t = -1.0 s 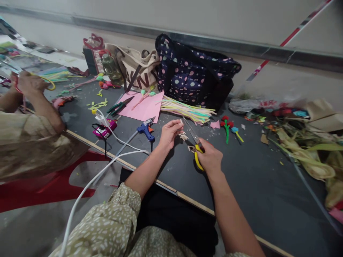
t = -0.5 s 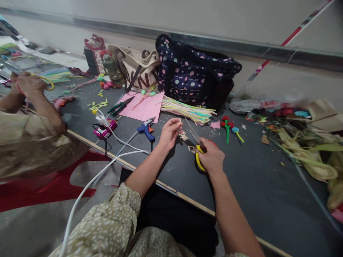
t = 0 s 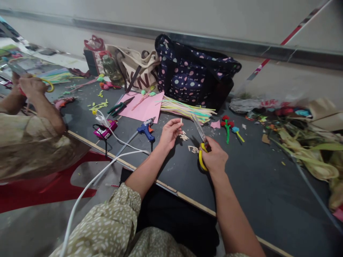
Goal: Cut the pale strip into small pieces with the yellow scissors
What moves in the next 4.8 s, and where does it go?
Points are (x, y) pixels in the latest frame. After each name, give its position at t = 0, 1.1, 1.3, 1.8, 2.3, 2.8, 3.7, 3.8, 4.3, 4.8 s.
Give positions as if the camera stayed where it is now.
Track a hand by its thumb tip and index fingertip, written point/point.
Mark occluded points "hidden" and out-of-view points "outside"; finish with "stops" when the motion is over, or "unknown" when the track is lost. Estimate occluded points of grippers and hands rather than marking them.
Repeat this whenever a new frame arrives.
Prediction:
scissors with yellow and red handles: (204, 143) (199, 145) stops

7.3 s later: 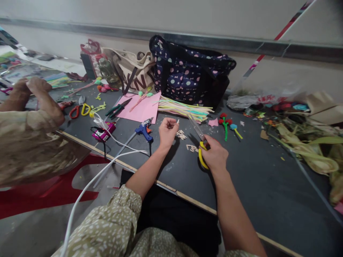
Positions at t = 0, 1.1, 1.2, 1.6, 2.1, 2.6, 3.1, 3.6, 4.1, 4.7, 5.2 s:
scissors with yellow and red handles: (203, 141) (196, 143) (196, 143) (195, 143) (196, 144) (197, 143) (197, 144) (203, 142) (208, 140) (211, 138) (212, 139)
small pale strip piece: (178, 121) (178, 124) (178, 125) (178, 126) (179, 128) (180, 129) (180, 129) (177, 123) hidden hidden hidden
left hand: (178, 124)/(175, 123) (180, 125)/(177, 124) (180, 125)/(176, 124) (178, 126)/(176, 124) (178, 126)/(177, 125) (179, 127)/(177, 126) (180, 127)/(179, 127) (179, 125)/(177, 126) (176, 133)/(178, 133) (189, 142)/(190, 144) (189, 143)/(190, 144)
right hand: (202, 145)/(202, 138) (197, 145)/(196, 137) (197, 145)/(196, 137) (197, 146)/(196, 137) (197, 146)/(197, 137) (199, 146)/(197, 137) (198, 146)/(197, 138) (203, 145)/(205, 138) (208, 144)/(209, 137) (210, 142)/(212, 137) (211, 143)/(212, 137)

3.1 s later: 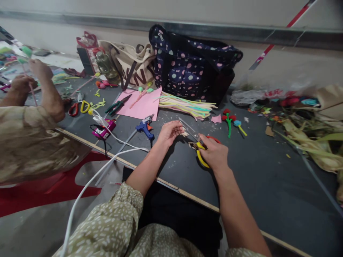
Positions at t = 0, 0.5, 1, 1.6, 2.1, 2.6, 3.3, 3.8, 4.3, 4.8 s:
scissors with yellow and red handles: (199, 141) (205, 139) (211, 137) (214, 135) (215, 136) (215, 135) (214, 134) (213, 135) (209, 139) (209, 138)
small pale strip piece: (182, 126) (179, 120) hidden hidden hidden hidden hidden hidden hidden hidden
small pale strip piece: hidden hidden hidden hidden hidden hidden hidden (196, 134) (185, 127) (189, 129)
left hand: (182, 124)/(181, 123) (181, 122)/(178, 123) (177, 130)/(179, 130) (191, 140)/(192, 141) (191, 140)/(192, 141) (194, 141)/(195, 143) (194, 140)/(195, 143) (196, 135)/(194, 136) (183, 128)/(182, 129) (187, 131)/(187, 131)
right hand: (201, 143)/(199, 135) (206, 142)/(207, 135) (210, 141)/(212, 134) (213, 139)/(214, 134) (214, 139)/(215, 133) (214, 139)/(215, 133) (213, 140)/(214, 134) (211, 140)/(212, 133) (209, 144)/(208, 136) (208, 142)/(208, 135)

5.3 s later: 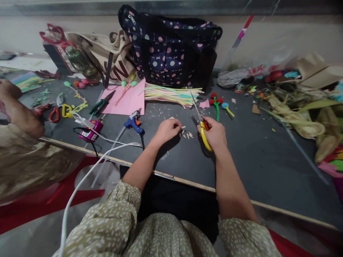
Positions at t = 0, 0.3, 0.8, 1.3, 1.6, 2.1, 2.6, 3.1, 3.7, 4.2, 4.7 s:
scissors with yellow and red handles: (202, 122) (202, 122) (202, 122) (202, 121) (202, 121) (202, 120) (201, 121) (190, 128) (187, 130) stops
left hand: (179, 127)/(180, 129) (175, 127)/(176, 128) (177, 130)/(180, 131) (183, 131)/(183, 130) (189, 138)/(184, 131) (178, 128)/(176, 129) (181, 127)/(178, 128) (166, 109)/(163, 106) stops
right hand: (198, 127)/(200, 118) (199, 127)/(200, 119) (199, 127)/(200, 118) (199, 126)/(201, 118) (200, 126)/(201, 118) (200, 125)/(201, 118) (199, 125)/(200, 117) (190, 133)/(189, 122) stops

